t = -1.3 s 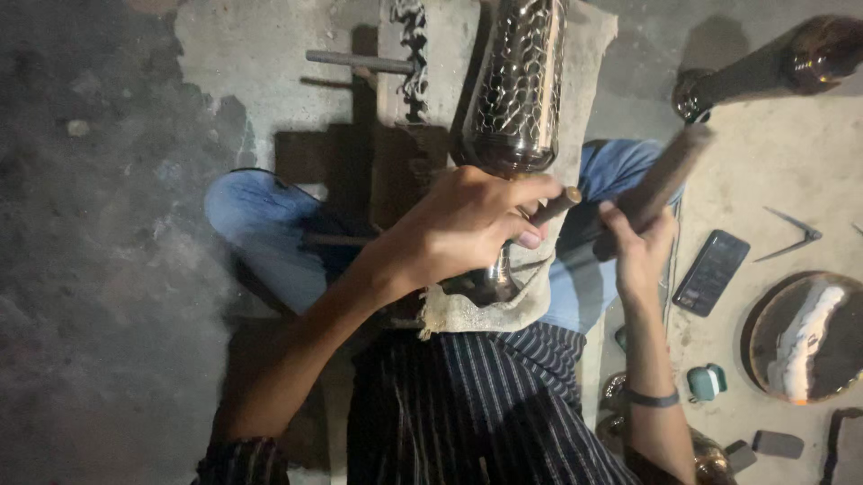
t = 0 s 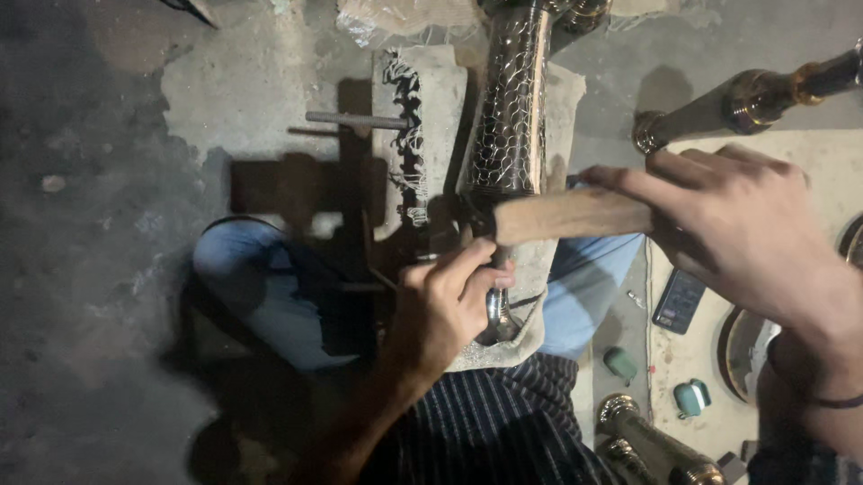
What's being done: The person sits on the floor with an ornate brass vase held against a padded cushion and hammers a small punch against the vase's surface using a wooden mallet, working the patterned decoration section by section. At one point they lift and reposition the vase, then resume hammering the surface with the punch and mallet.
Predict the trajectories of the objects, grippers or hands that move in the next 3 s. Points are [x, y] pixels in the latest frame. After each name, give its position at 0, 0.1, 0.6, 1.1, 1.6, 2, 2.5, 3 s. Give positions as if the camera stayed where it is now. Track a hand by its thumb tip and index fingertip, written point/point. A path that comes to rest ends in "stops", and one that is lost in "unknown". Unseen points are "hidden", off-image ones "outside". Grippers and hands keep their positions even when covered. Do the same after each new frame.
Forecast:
wooden mallet stick: [593, 213] [594, 199] [618, 145] [608, 125] [611, 147] [594, 164] [584, 170] [576, 184]
small metal punch: [496, 259] [489, 254] [463, 265] [460, 260] [473, 263] [482, 260] stops
left hand: [498, 263]/[498, 248] [490, 267]/[490, 256] [479, 267]/[476, 259] [476, 268]/[470, 260] [482, 268]/[481, 267] [487, 270]/[487, 267] [483, 268]/[483, 262] [489, 268]/[491, 256]
right hand: [648, 232]/[607, 159] [632, 221]/[603, 145] [632, 201]/[622, 108] [618, 174]/[623, 88] [596, 189]/[595, 93] [613, 202]/[579, 107] [626, 199]/[599, 120] [637, 221]/[590, 128]

